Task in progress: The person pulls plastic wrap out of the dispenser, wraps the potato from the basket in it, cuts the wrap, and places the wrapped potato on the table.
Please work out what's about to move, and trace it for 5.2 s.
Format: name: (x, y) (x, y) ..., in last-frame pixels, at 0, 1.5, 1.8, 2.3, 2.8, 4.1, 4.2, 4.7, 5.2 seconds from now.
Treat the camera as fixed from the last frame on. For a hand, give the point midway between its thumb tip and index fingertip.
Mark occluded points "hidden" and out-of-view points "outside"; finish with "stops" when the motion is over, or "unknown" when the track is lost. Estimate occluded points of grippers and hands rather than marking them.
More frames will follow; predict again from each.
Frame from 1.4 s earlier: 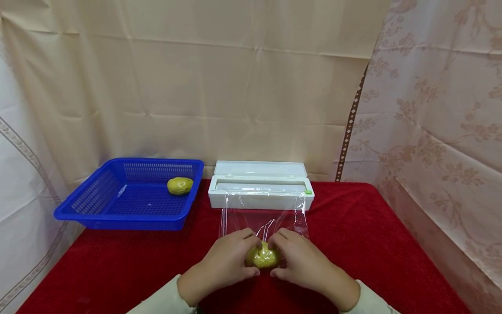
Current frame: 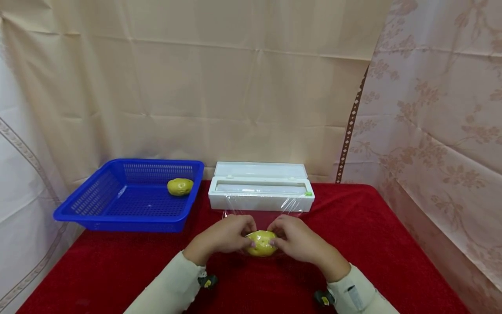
yellow potato: (262, 243) (262, 231) (262, 230) (263, 230) (264, 230) hidden hidden hidden hidden
clear plastic wrap sheet: (263, 219) (266, 215) (266, 215) (270, 218) (274, 223) (291, 223) stops
left hand: (256, 240) (257, 232) (256, 230) (258, 228) (263, 226) (309, 190) (310, 190) (308, 194) (306, 194)
right hand: (269, 238) (270, 231) (271, 230) (282, 217) (306, 193) stops

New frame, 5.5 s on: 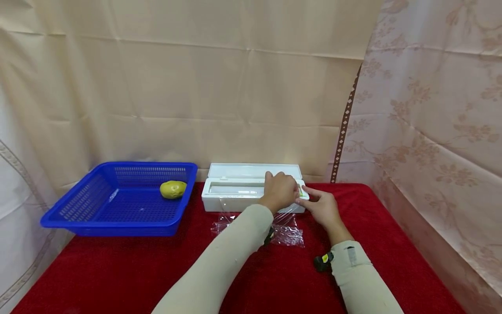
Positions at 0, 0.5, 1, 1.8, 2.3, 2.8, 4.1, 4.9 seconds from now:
green slide cutter: (300, 194) (289, 194) (284, 194) (268, 193) (263, 194) (260, 193) (248, 193) (233, 192)
left hand: (299, 195) (289, 195) (284, 194) (268, 194) (262, 194) (260, 194) (247, 193) (233, 192)

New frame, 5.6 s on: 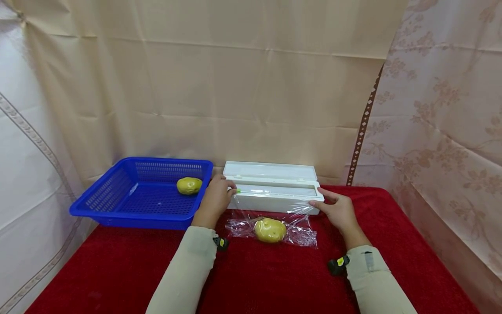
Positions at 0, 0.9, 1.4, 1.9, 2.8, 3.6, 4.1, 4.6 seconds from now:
green slide cutter: (238, 191) (235, 191) (235, 191) (233, 191) (229, 190) stops
left hand: (237, 191) (234, 190) (234, 190) (234, 190) (237, 193) (237, 197) (234, 204) (231, 218)
right hand: (315, 194) (315, 194) (316, 194) (316, 194) (315, 194) (315, 203) (319, 219) (317, 238)

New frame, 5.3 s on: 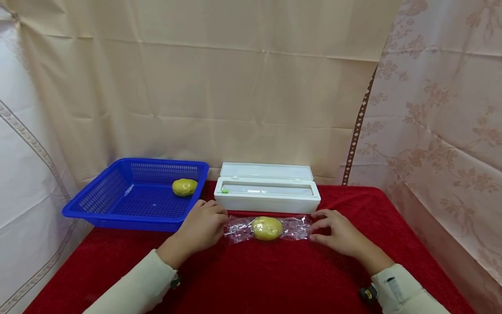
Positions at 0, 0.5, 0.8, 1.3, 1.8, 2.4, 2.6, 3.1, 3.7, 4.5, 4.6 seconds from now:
yellow potato: (267, 229) (267, 229) (266, 228) (267, 229) (272, 240) (268, 249) stops
clear plastic wrap sheet: (267, 229) (267, 228) (265, 229) (269, 232) (278, 253) (269, 261) stops
left hand: (226, 225) (264, 255) (267, 251) (264, 246) (262, 247) (258, 250) (258, 249) (258, 253) (258, 282) (262, 297) (262, 294)
right hand: (310, 235) (286, 213) (273, 215) (272, 221) (278, 235) (276, 246) (276, 244) (286, 251) (286, 289) (287, 294) (289, 290)

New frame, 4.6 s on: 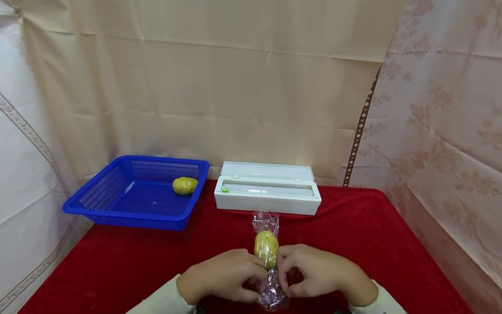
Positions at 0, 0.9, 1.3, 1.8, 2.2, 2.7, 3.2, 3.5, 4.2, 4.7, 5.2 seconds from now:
clear plastic wrap sheet: (267, 260) (268, 246) (269, 244) stops
left hand: (260, 295) (261, 265) (260, 254) (260, 243) (258, 238) (258, 234) (261, 239) (261, 238) (263, 241) (265, 246) (262, 251)
right hand: (288, 292) (286, 259) (284, 248) (281, 238) (278, 237) (282, 236) (282, 239) (278, 240) (273, 243) (273, 245) (274, 251)

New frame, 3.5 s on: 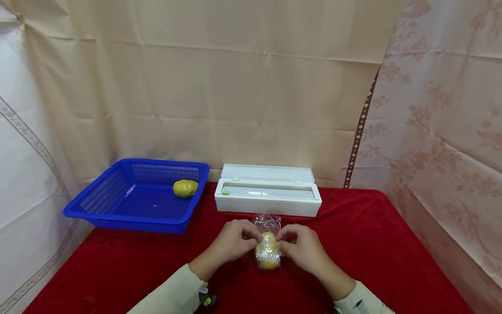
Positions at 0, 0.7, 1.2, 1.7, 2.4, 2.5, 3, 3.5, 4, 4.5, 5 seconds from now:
clear plastic wrap sheet: (268, 244) (268, 245) (267, 244) (267, 244) (267, 244) (267, 244) (266, 245) (269, 246) (272, 247) (281, 253) (277, 261)
left hand: (261, 241) (264, 243) (265, 248) (263, 254) (261, 256) (261, 256) (264, 253) (262, 252) (266, 253) (257, 245) (258, 245)
right hand: (278, 242) (274, 245) (273, 247) (275, 253) (276, 256) (276, 257) (276, 251) (276, 240) (280, 244) (287, 245) (284, 252)

